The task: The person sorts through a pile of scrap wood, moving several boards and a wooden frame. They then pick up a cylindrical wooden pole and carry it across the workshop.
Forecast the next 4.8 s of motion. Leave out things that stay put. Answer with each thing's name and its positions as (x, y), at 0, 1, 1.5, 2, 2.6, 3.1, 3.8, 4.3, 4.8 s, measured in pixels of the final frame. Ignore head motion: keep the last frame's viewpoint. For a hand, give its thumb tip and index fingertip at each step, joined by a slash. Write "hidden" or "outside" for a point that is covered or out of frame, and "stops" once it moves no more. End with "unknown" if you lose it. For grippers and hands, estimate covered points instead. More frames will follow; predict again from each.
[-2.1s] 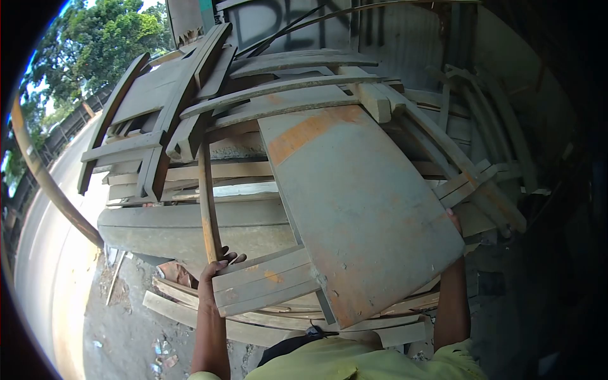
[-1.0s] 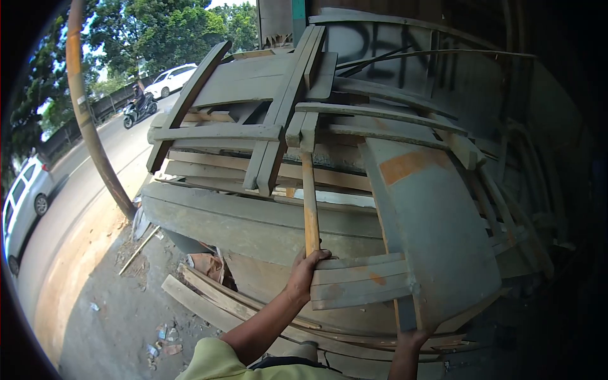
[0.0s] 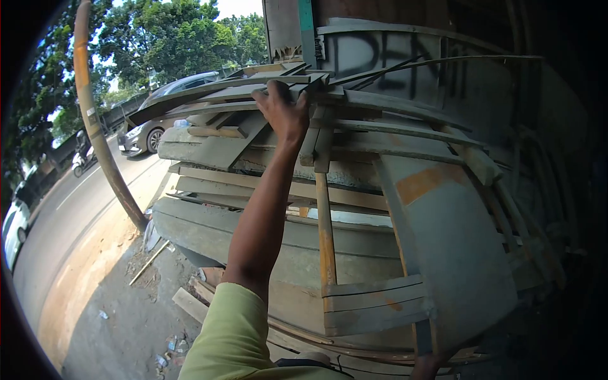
wooden frame with orange-streaked gray panel and rounded rail: (437, 233) (441, 227) (438, 232) (437, 228) (442, 224) (433, 236) (448, 278) (441, 265) (430, 251)
gray wooden frame with panel and thick legs: (233, 93) (264, 86) (280, 93) stops
gray wooden frame with two thin slats: (399, 138) (399, 138) (403, 143) (399, 129) (407, 117) (398, 121) stops
left hand: (307, 98)/(286, 90) (363, 100)/(356, 88) (336, 148)/(325, 126) (349, 119)/(338, 117) (348, 113)/(333, 96) (333, 199)/(329, 202) (351, 300)/(346, 291) (340, 261)/(327, 267) (380, 160)/(369, 160)
right hand: (464, 334)/(458, 318) (463, 343)/(478, 325) (477, 340)/(470, 320) (478, 340)/(469, 318) (479, 341)/(470, 317) (488, 339)/(483, 320) (503, 370)/(500, 358) (481, 369)/(473, 359) (465, 368)/(454, 364)

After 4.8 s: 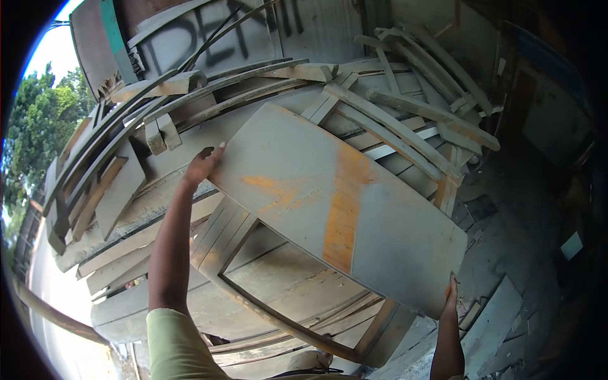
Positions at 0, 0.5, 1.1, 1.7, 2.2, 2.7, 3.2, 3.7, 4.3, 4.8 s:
wooden frame with orange-streaked gray panel and rounded rail: (334, 204) (337, 205) (343, 222) (340, 216) (340, 215) (327, 213) (324, 216) (312, 218) (337, 226) (452, 315)
left hand: (222, 146)/(215, 150) (214, 279)/(238, 279) (224, 279)/(233, 286) (217, 272)/(225, 279) (218, 272)/(225, 277) (217, 271)/(225, 278) (225, 280)/(231, 285) (228, 282)/(234, 287) (220, 307)/(232, 311) (321, 342)/(309, 315)
right hand: (454, 276)/(441, 276) (451, 272)/(440, 272) (448, 280)/(440, 281) (436, 283)/(425, 281) (415, 233)/(431, 222) (378, 171)/(378, 179) (351, 168)/(357, 170) (319, 144)/(326, 148) (370, 160)/(364, 154) (513, 296)/(497, 280)

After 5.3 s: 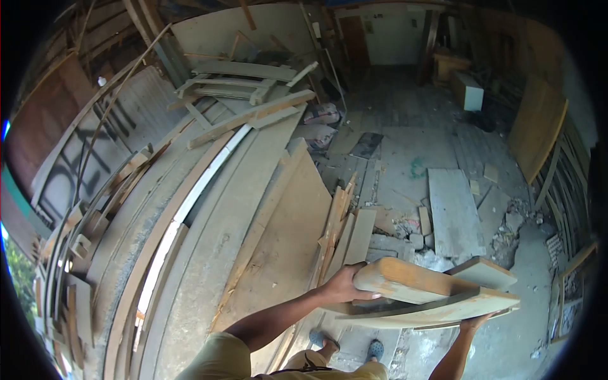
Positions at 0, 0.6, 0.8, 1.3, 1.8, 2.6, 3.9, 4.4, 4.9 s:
wooden frame with orange-streaked gray panel and rounded rail: (432, 296) (454, 360) (459, 360) (490, 371) outside outside outside outside outside
left hand: (376, 295)/(374, 273) (454, 347)/(460, 331) (464, 351)/(470, 336) (488, 365)/(496, 349) outside/(518, 370) outside/(513, 367) outside stops
right hand: (499, 311)/(489, 295) outside/(460, 377) outside/(463, 378) outside outside outside unknown

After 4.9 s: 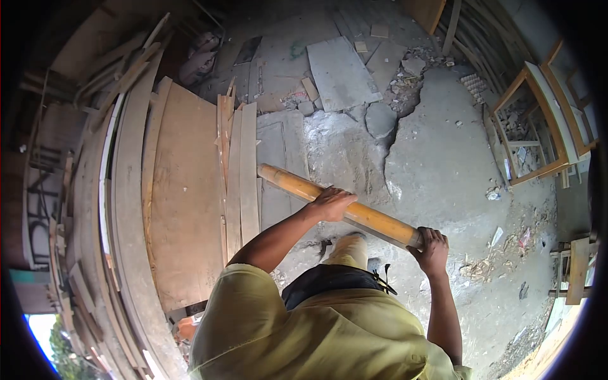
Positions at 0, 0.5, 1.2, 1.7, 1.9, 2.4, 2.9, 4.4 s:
wooden frame with orange-streaked gray panel and rounded rail: (350, 211) (361, 211) (347, 205) (364, 207) (368, 208) (371, 215) (366, 209) (353, 208)
left hand: (339, 210)/(349, 201) (345, 213)/(354, 200) (351, 223)/(363, 202) (357, 220)/(367, 196) (359, 218)/(368, 196) (358, 221)/(365, 201) stops
right hand: (410, 249)/(421, 231) (413, 247)/(425, 230) (410, 245)/(420, 227) (371, 346)/(383, 340) (334, 359)/(337, 358) (360, 355)/(356, 354) (375, 345)/(382, 336) (341, 244)/(340, 243)

